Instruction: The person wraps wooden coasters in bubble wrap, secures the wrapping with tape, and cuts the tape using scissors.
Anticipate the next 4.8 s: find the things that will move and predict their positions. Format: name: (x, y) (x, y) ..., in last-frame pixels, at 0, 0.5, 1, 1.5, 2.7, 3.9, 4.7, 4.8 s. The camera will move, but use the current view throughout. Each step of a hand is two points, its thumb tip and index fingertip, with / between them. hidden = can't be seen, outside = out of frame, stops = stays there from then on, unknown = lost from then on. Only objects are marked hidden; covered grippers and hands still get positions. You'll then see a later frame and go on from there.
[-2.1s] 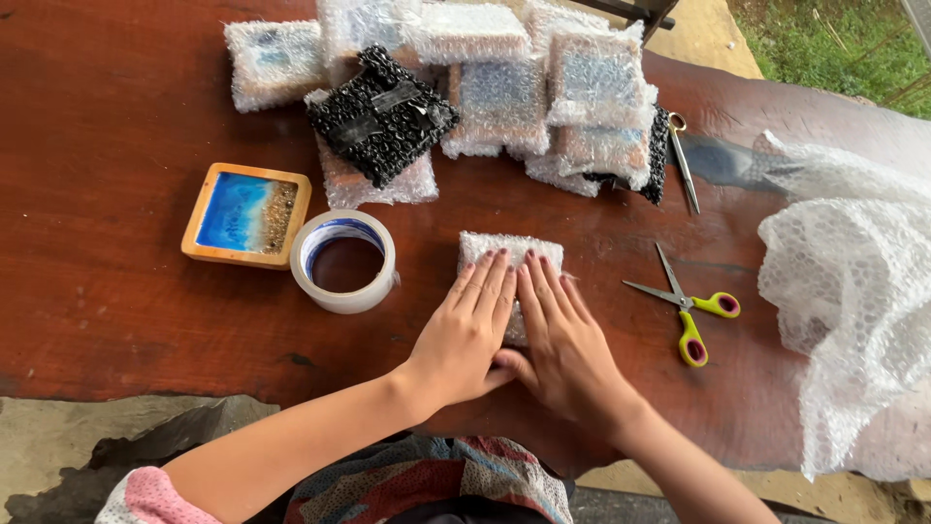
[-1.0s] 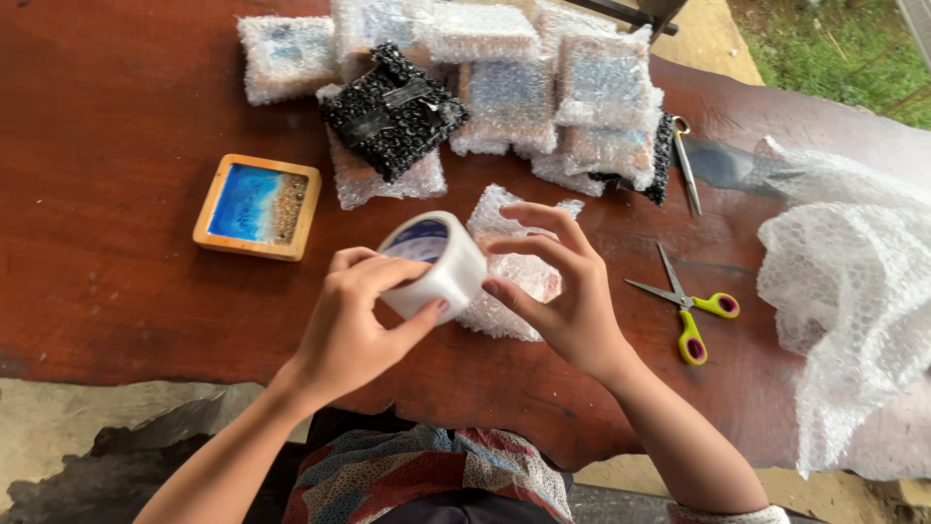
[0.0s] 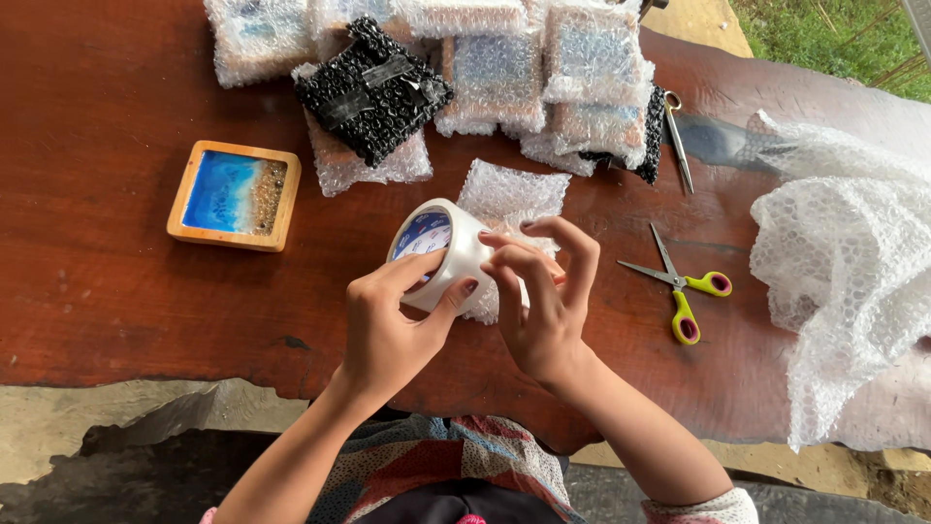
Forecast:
roll of clear tape: (439, 256) (430, 245) (435, 254) (438, 249) (422, 250) (421, 262) stops
yellow-green handled scissors: (678, 282) (678, 282) (678, 282) (678, 282) (613, 274) (520, 258) (680, 298) (654, 292)
left hand: (476, 278)/(454, 255) (457, 258)/(405, 223) (438, 274)/(458, 217) (438, 271)/(488, 201) (420, 272)/(453, 191) (417, 291)/(453, 199) (422, 296)/(453, 210) (422, 297)/(451, 210)
right hand: (491, 262)/(491, 260) (483, 203)/(506, 207) (491, 191)/(508, 190) (540, 212)/(536, 194) (594, 340)/(600, 280) (525, 304)/(543, 281) (659, 353)/(697, 310) (648, 341)/(696, 305)

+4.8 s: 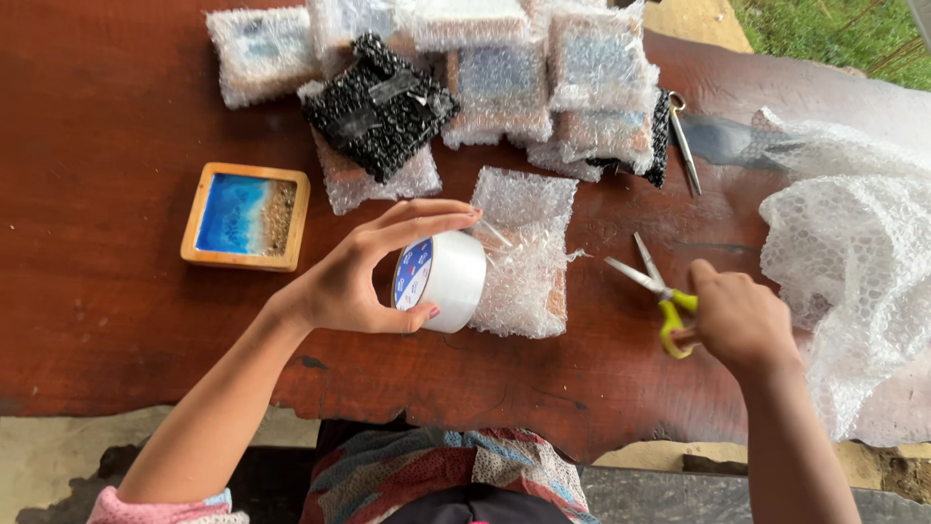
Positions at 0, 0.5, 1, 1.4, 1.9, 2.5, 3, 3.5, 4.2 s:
bubble-wrapped wooden coaster: (522, 262) (522, 262) (522, 262) (522, 262) (522, 262) (537, 246) (545, 246) (557, 245) (581, 260)
roll of clear tape: (438, 279) (440, 282) (451, 288) (395, 275) (350, 256) stops
cut strip of clear tape: (495, 233) (490, 234) (509, 258) (612, 121) (654, 139) (700, 158) (697, 160) (681, 157) hidden
left hand: (439, 310)/(467, 223) (441, 311)/(472, 227) (452, 333)/(467, 220) (396, 342)/(445, 212) (473, 290)/(466, 180) (530, 233)/(477, 189) (570, 261)/(545, 216) (564, 271)/(532, 203) (572, 282)/(529, 241)
right hand: (661, 342)/(708, 305) (485, 251)/(497, 223) (519, 264)/(536, 260) (606, 180)/(615, 133) (556, 224)/(637, 141) (573, 223)/(706, 165) (578, 230)/(717, 165) (591, 227)/(682, 160) (688, 181)/(762, 116)

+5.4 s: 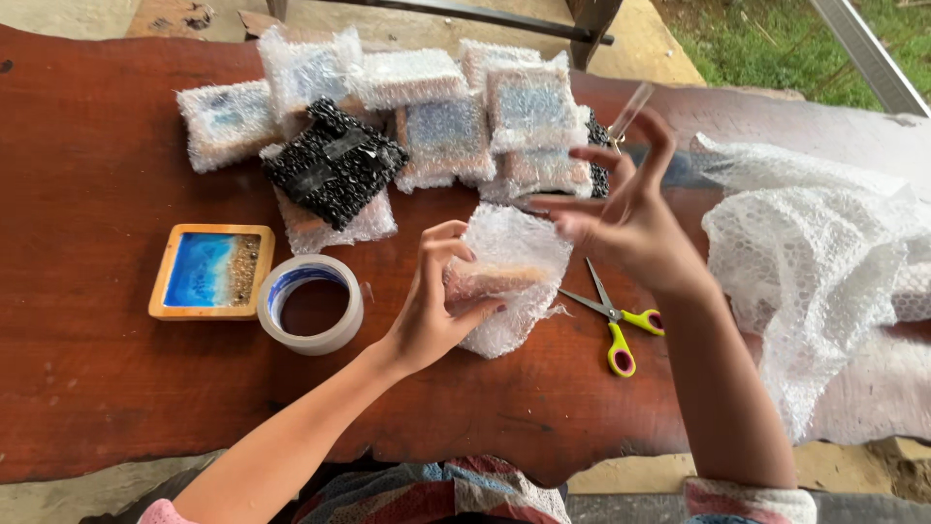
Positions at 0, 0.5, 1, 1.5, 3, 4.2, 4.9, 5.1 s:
bubble-wrapped wooden coaster: (506, 278) (499, 274) (496, 272) (490, 271) (480, 293) (484, 280) stops
cut strip of clear tape: (630, 111) (594, 191) (604, 196) (603, 195) (557, 277) (509, 241) (499, 269) (494, 276)
left hand: (504, 301)/(468, 264) (504, 301)/(451, 218) (483, 255)/(483, 241) (487, 276)/(477, 243) (505, 329)/(488, 293) (487, 298)/(481, 264) (489, 297)/(474, 262) (490, 299)/(473, 263)
right hand: (551, 225)/(624, 121) (527, 265)/(597, 186) (534, 260)/(605, 200) (525, 241)/(604, 198) (516, 316)/(573, 269) (524, 240)/(517, 245) (514, 262)/(512, 260) (507, 263)/(507, 265)

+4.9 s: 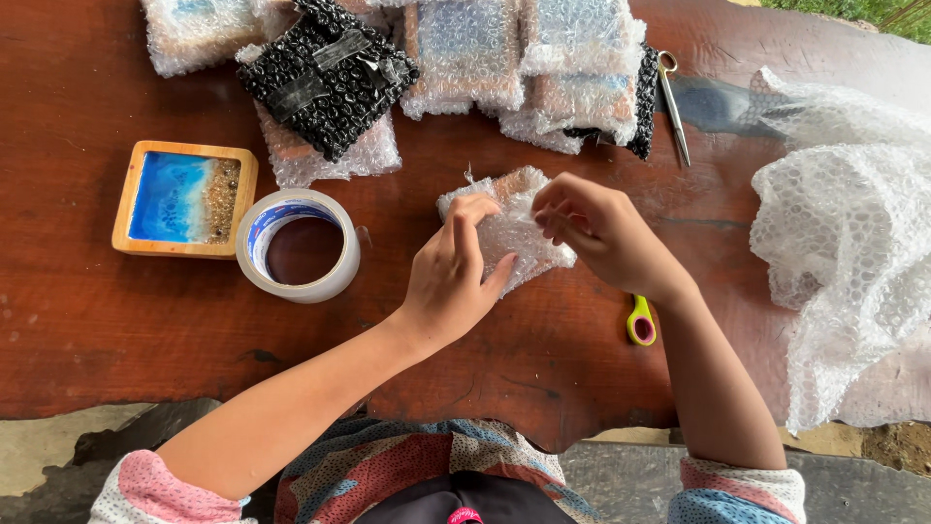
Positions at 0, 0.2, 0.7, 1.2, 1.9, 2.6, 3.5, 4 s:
cut strip of clear tape: (524, 223) (517, 230) (502, 234) (521, 223) (500, 212) (504, 208) (518, 205) (513, 201)
left hand: (508, 253)/(495, 213) (509, 255)/(495, 215) (507, 257)/(493, 228) (506, 258)/(491, 228) (506, 261)/(492, 246) (510, 254)/(497, 256) (535, 291)/(513, 242) (539, 320)/(518, 224)
right hand: (542, 215)/(540, 213) (533, 216)/(534, 218) (513, 228)/(519, 223) (534, 207)/(555, 192) (502, 220)/(536, 201) (503, 219)/(534, 195) (522, 208)/(552, 180) (520, 200)/(542, 177)

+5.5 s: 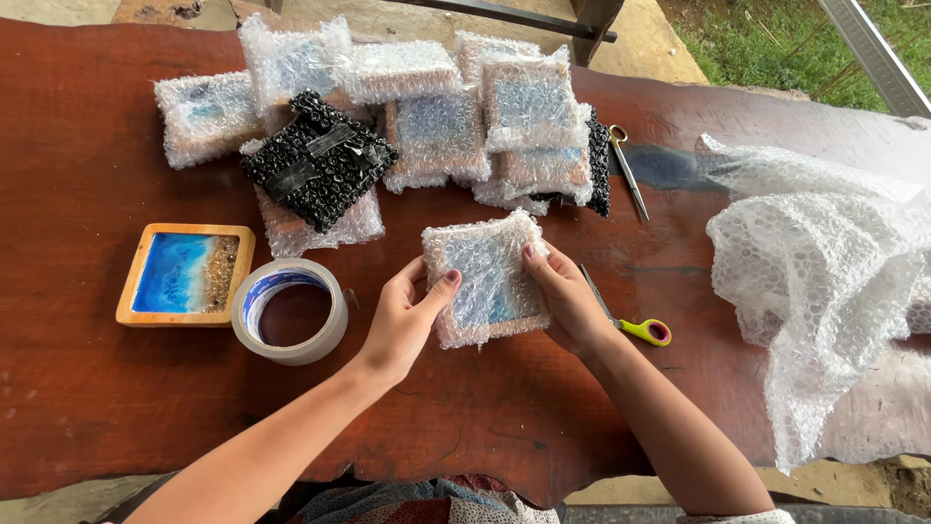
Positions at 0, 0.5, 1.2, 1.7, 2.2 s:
bubble-wrapped wooden coaster: (486, 279) (493, 254) (495, 338) (492, 245) (482, 254)
left hand: (451, 278)/(453, 265) (459, 276)/(442, 240) (467, 286)/(463, 271) (462, 269)/(456, 236) (452, 277)/(447, 247)
right hand: (527, 250)/(510, 236) (541, 236)/(539, 212) (537, 242)/(488, 260) (525, 268)/(525, 221) (515, 256)/(507, 230)

